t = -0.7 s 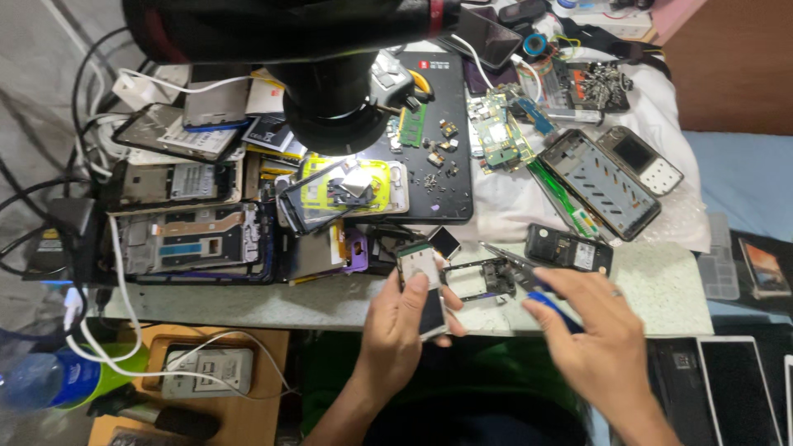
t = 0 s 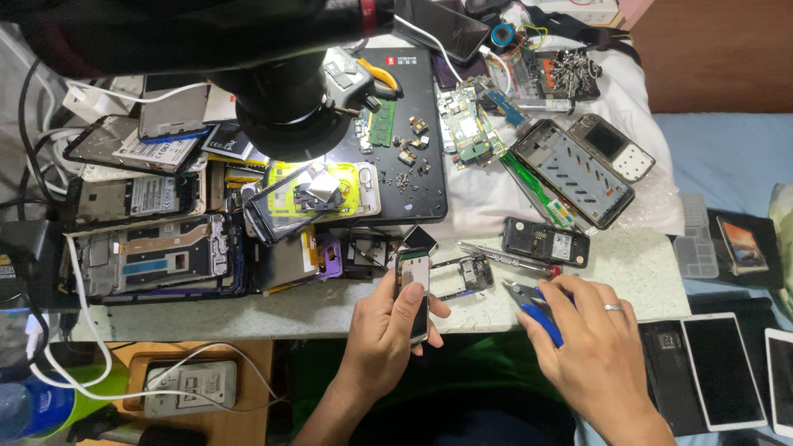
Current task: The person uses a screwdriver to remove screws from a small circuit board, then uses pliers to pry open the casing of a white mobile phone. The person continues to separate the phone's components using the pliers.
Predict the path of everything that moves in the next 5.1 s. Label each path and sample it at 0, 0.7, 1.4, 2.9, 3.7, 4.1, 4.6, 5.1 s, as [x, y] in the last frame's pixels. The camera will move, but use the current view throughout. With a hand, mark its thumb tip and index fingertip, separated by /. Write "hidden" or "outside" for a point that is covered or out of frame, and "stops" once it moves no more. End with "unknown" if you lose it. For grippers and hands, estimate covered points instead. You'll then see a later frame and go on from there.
white phone board with small screen: [413, 292] [413, 290] [414, 291] [439, 292] [433, 304] [445, 295] [452, 301] [459, 304]
blue-handled pliers: [540, 310] [544, 311] [535, 319] [543, 321] [614, 283] [604, 282] stops
left hand: [414, 280]/[435, 279] [424, 286]/[434, 277] [436, 289]/[439, 284] [406, 262]/[450, 270] [399, 278]/[445, 288] [412, 280]/[444, 276] [440, 310]/[443, 289] [443, 311]/[451, 307]
right hand: [527, 322]/[544, 286] [529, 321]/[546, 288] [521, 329]/[527, 294] [528, 327]/[547, 291] [602, 280]/[628, 267] [488, 356]/[507, 310] [462, 351]/[477, 300] [465, 351]/[480, 303]

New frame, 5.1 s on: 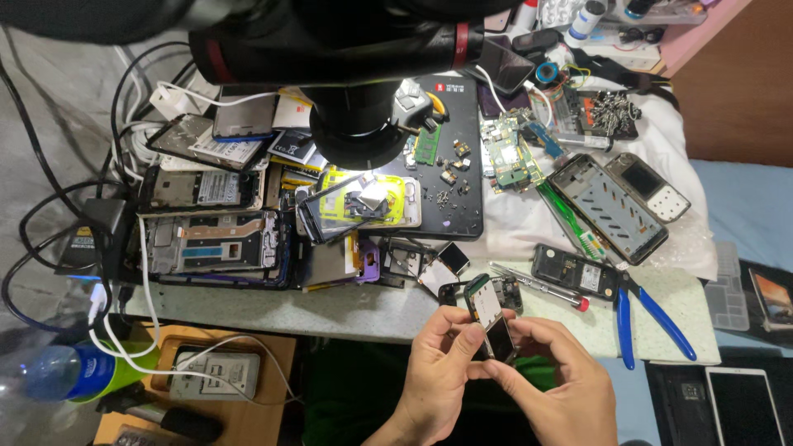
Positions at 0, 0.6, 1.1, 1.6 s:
left hand: [474, 325]/[482, 321] [466, 326]/[489, 323] [473, 331]/[488, 333] [458, 322]/[477, 327]
right hand: [492, 366]/[510, 321] [517, 358]/[524, 315] [523, 348]/[520, 306] [537, 341]/[511, 298]

